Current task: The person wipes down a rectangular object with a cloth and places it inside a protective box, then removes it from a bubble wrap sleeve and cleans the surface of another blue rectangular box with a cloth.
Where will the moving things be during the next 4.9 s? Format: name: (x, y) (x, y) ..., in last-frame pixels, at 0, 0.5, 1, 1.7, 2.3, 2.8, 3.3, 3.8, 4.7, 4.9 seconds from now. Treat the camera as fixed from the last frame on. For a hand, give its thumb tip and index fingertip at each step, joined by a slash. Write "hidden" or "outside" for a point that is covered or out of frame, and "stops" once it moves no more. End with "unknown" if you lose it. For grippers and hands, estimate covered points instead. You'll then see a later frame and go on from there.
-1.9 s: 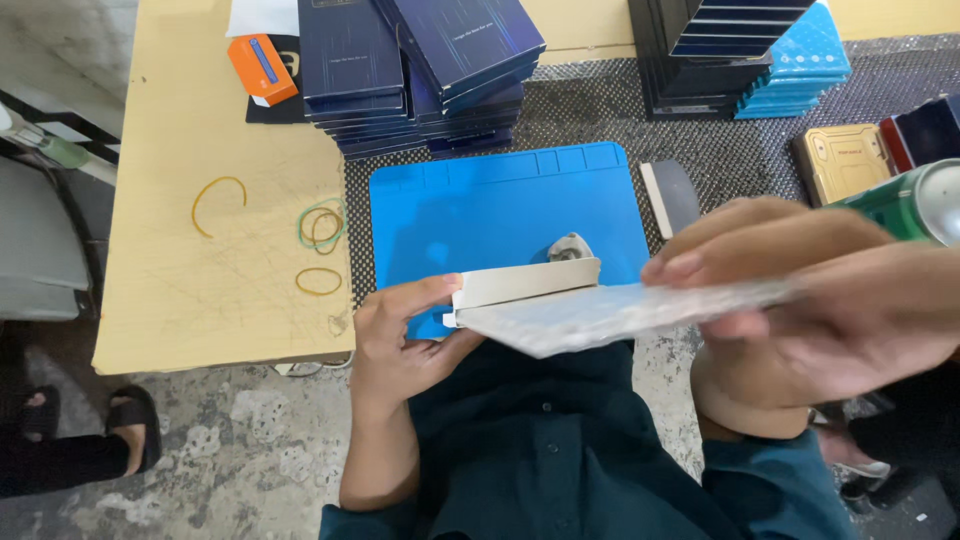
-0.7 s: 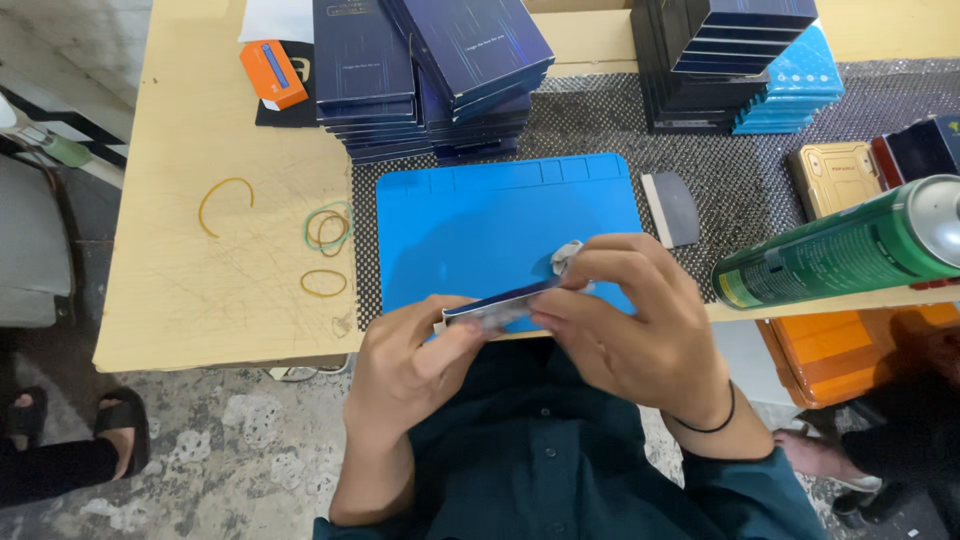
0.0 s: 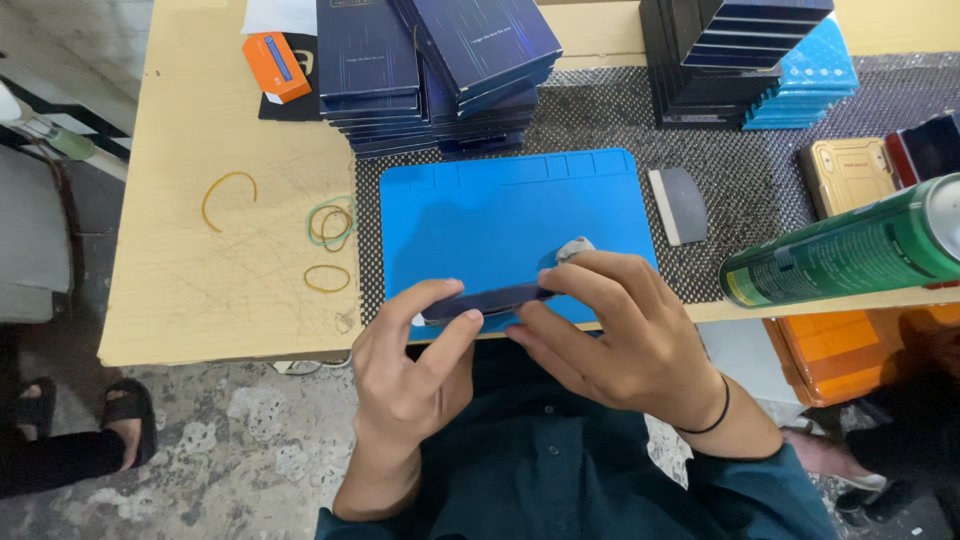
dark blue cardboard box: (487, 303) (494, 304) (502, 303) (526, 274) (541, 284) (529, 272) (521, 264) (524, 277) (518, 269) (517, 269)
left hand: (467, 321)/(476, 313) (447, 326)/(400, 318) (452, 333)/(417, 320) (495, 271)/(467, 287) (514, 283)/(516, 270) (503, 275)/(515, 270) (497, 273)/(490, 275) (516, 281)/(464, 313) (508, 277)/(462, 291) (522, 319)/(462, 300)
right hand: (513, 331)/(526, 309) (554, 313)/(578, 289) (568, 295)/(573, 288) (597, 265)/(582, 261) (585, 273)/(583, 268) (583, 265)/(569, 260) (588, 257)/(581, 252) (589, 274)/(581, 262) (586, 259)/(579, 251) (588, 258)/(578, 252)

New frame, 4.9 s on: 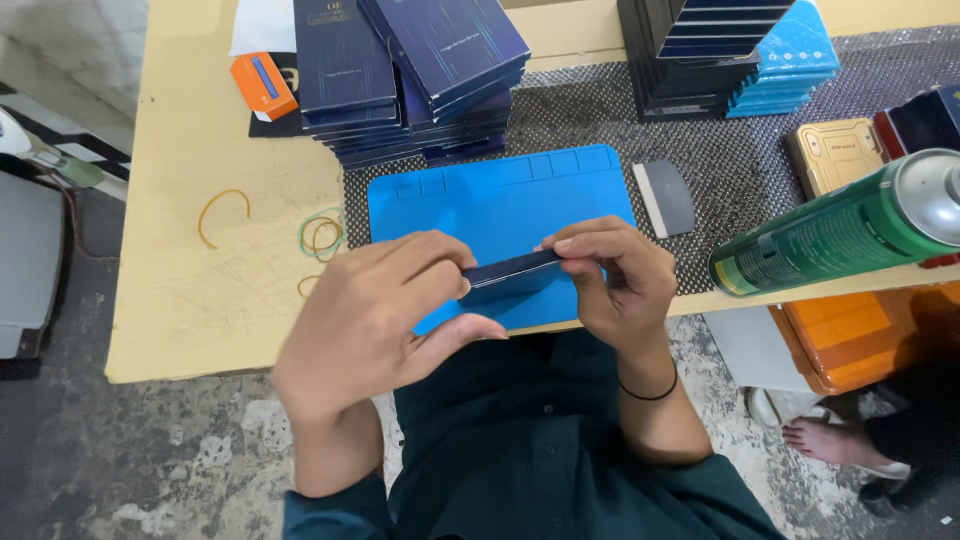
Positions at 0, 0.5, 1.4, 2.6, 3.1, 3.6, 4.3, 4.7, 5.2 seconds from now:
dark blue cardboard box: (502, 272) (508, 247) (495, 259) stops
small white cloth: (560, 250) (560, 250) (566, 250) outside outside (539, 291) (462, 296) (457, 322) (470, 279)
left hand: (503, 320)/(445, 305) (481, 254)/(469, 211) (484, 246)/(465, 214) (492, 254)/(471, 237) (459, 257)/(458, 247) (471, 309)/(449, 255) (501, 360)/(467, 251) (505, 358)/(463, 250) (503, 373)/(459, 248)
right hand: (570, 257)/(561, 252) (571, 249)/(610, 198) (582, 258)/(561, 263) outside outside (583, 300)/(575, 295) (508, 298)/(481, 305) (483, 338)/(473, 333) (502, 295)/(478, 305)

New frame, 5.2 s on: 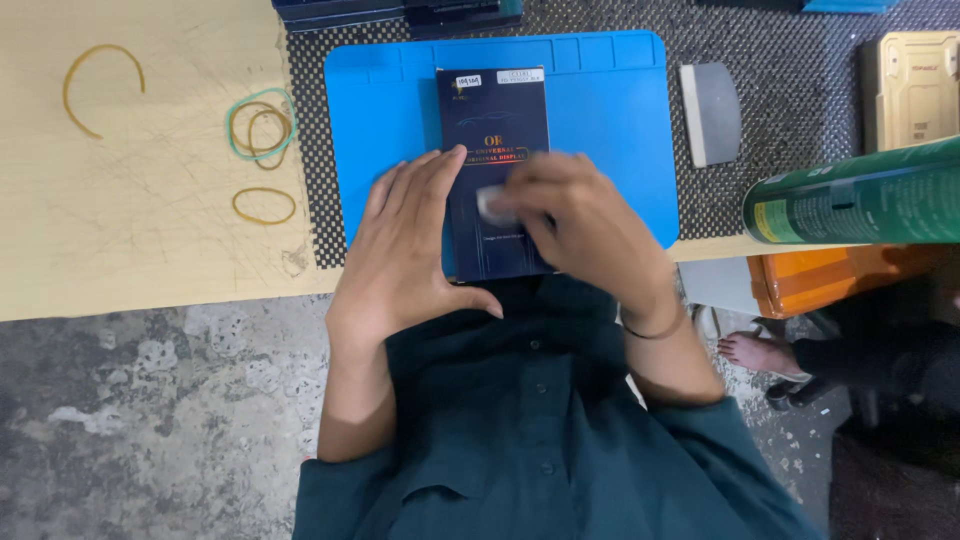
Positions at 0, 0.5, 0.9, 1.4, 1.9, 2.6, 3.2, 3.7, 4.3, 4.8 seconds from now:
small white cloth: (494, 206) (488, 194) (485, 179) (511, 248) (523, 113) (502, 149) (451, 78) (436, 88) (441, 191) (481, 257)
left hand: (509, 316)/(461, 152) (512, 321)/(449, 148) (486, 252)/(429, 138) (519, 285)/(445, 141) (521, 287)/(448, 139) (522, 288)/(451, 140) (521, 292)/(442, 186) (511, 300)/(441, 210) (416, 251)/(442, 178) (436, 251)/(453, 162)
right hand: (513, 218)/(482, 230) (511, 208)/(481, 204) (504, 192)/(488, 190) (518, 224)/(502, 234) (530, 115)/(524, 141) (503, 137)/(509, 148) (506, 94)/(488, 111) (440, 101)/(452, 108) (477, 201)/(463, 212) (509, 247)/(490, 257)

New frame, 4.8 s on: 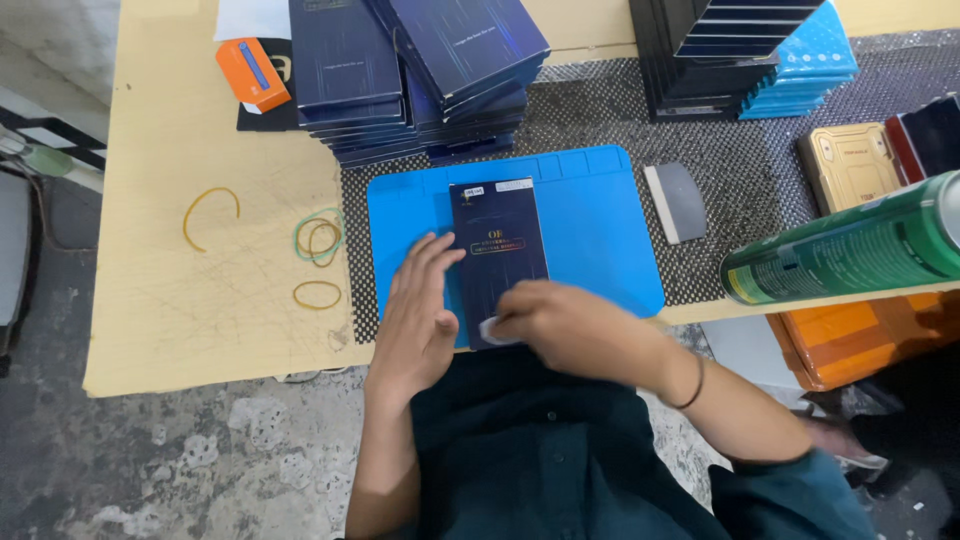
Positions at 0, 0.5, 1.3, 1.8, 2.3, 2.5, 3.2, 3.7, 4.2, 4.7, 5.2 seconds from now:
small white cloth: (494, 330) (514, 278) (458, 197) (523, 212) (526, 367) (548, 313) (507, 242) (485, 200) (512, 243) (483, 196) (465, 221)
left hand: (451, 319)/(467, 254) (521, 379)/(465, 240) (522, 379)/(445, 232) (523, 373)/(474, 243) (518, 371)/(476, 245) (518, 372)/(474, 246) (523, 372)/(474, 250) (526, 373)/(470, 246) (520, 374)/(466, 241) (518, 376)/(453, 235) (521, 383)/(443, 235)
right hand: (516, 320)/(501, 329) (534, 285)/(520, 293) (468, 204)/(470, 220) (529, 221)/(526, 230) (544, 356)/(536, 352) (555, 299)/(546, 278) (512, 253)/(505, 245) (485, 211)/(480, 218) (513, 248)/(514, 259) (492, 200)/(488, 206) (472, 218)/(475, 235)

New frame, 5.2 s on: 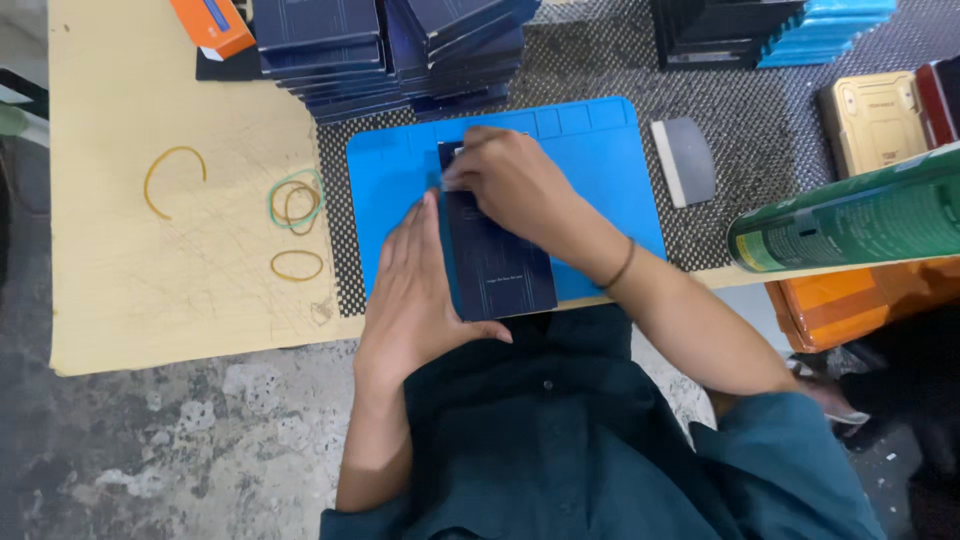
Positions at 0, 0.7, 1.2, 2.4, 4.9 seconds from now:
small white cloth: (453, 180) (505, 274) (580, 279) (574, 287) hidden
left hand: (514, 354)/(429, 196) (511, 346)/(463, 211) (591, 329)/(553, 237) (477, 298)/(465, 254) (514, 282)/(476, 238)
right hand: (460, 177)/(465, 196) (517, 273)/(505, 286) (584, 268)/(586, 263) (583, 263)/(570, 271) unknown

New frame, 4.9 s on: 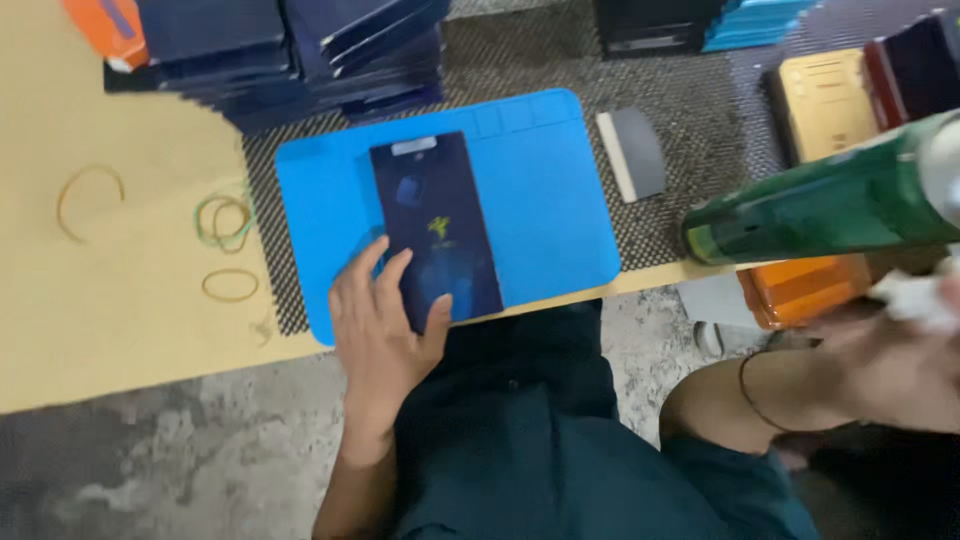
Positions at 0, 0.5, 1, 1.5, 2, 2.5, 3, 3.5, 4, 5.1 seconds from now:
small white cloth: hidden (438, 233) (415, 326) (404, 268) (414, 330) (432, 269) (412, 316) (388, 249) (365, 182) (411, 231)
left hand: (448, 299)/(408, 254) (456, 337)/(392, 270) (454, 335)/(385, 268) (463, 343)/(379, 265) (460, 338)/(375, 254) (466, 346)/(385, 255) (474, 338)/(386, 254) (461, 350)/(384, 296) (457, 350)/(396, 361) (441, 342)/(397, 361)

